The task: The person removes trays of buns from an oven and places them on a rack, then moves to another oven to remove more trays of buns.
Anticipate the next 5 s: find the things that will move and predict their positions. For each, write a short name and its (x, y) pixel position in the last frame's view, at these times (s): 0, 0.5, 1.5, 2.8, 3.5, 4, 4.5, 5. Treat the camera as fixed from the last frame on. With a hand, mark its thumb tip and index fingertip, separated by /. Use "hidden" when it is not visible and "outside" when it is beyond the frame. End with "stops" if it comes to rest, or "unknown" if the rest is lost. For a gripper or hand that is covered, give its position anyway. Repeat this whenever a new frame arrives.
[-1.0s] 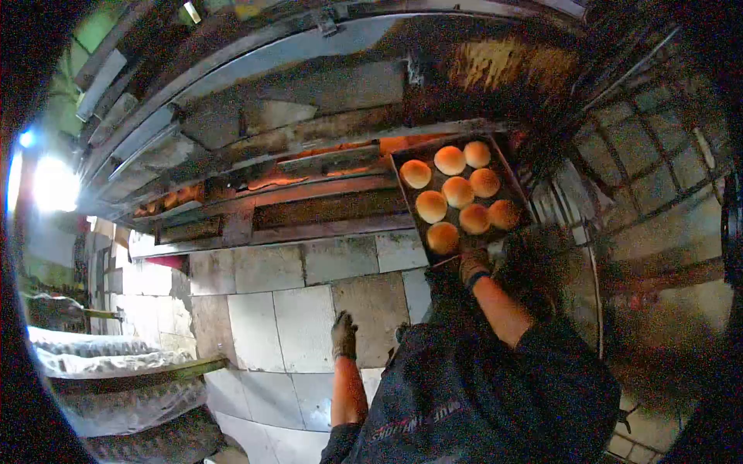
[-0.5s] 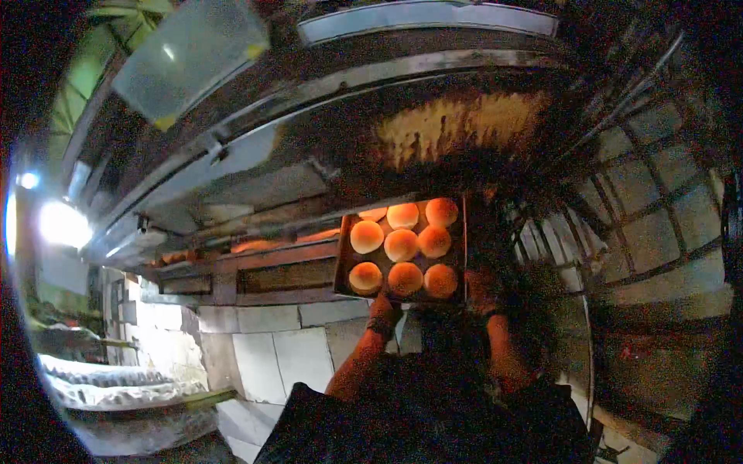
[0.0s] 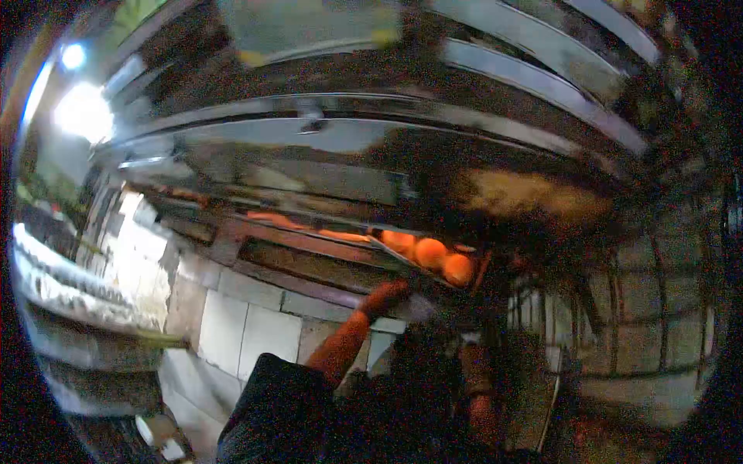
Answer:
dark tray of nine buns: (430, 255) (391, 247) (391, 247) hidden hidden hidden hidden hidden
long metal oven door: (325, 176) (240, 169) (157, 170) (191, 213) (253, 269) stops
metal tray of baked buns: hidden hidden hidden (172, 157) (172, 157) (172, 157) (169, 162) (154, 163)
left hand: (399, 290)/(403, 283) (274, 422)/(274, 424) (190, 342)/(191, 339) (175, 399)/(176, 395) (134, 363)/(137, 361) (97, 251)/(99, 244) (140, 165)/(143, 157) (125, 176)/(126, 166)
right hand: (475, 337)/(473, 328) (250, 185)/(264, 153) (133, 167)/(144, 157) (186, 262)/(197, 261) (121, 331)/(125, 328) (227, 336)/(235, 339) (176, 329)/(188, 332) (182, 167)/(192, 159)

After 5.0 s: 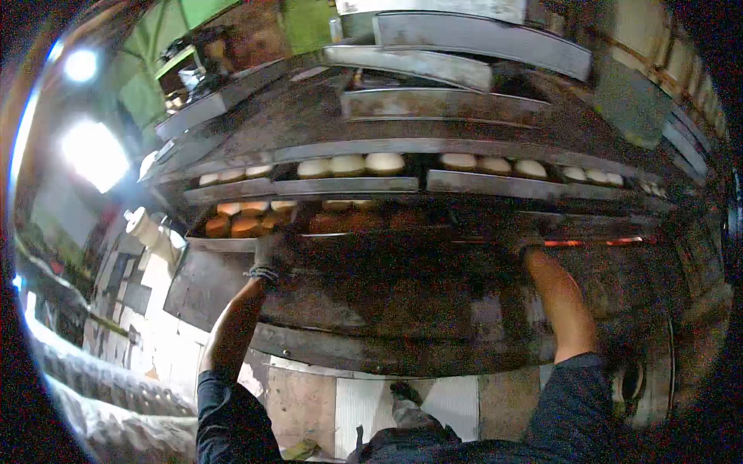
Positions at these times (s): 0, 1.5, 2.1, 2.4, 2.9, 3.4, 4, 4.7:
metal tray of baked buns: (241, 223) (229, 290) stops
metal tray of baked buns: (366, 219) (362, 306) (362, 306) (362, 306) (362, 306) (362, 306) (364, 310) (408, 345)
metal tray of baked buns: (517, 223) (541, 309) (521, 302) (517, 304) (517, 304) (517, 304) (537, 363) (366, 422)
metal tray of baked buns: hidden (622, 226) (602, 225) (626, 254) (624, 298) stops
metal tray of baked buns: hidden (672, 232) (666, 227) (675, 252) (676, 294) stops
left hand: (305, 241)/(299, 221) (574, 378)/(572, 369) (559, 370)/(558, 363) (568, 385)/(568, 377) outside (467, 425)/(453, 413) (360, 374)/(362, 371) (410, 447)/(412, 441)
right hand: (496, 226)/(502, 217) (633, 270)/(630, 261) (632, 225)/(632, 218) (655, 275)/(655, 267) (652, 330)/(656, 319) (591, 386)/(579, 377) (564, 404)/(551, 395) (546, 389)/(542, 366)

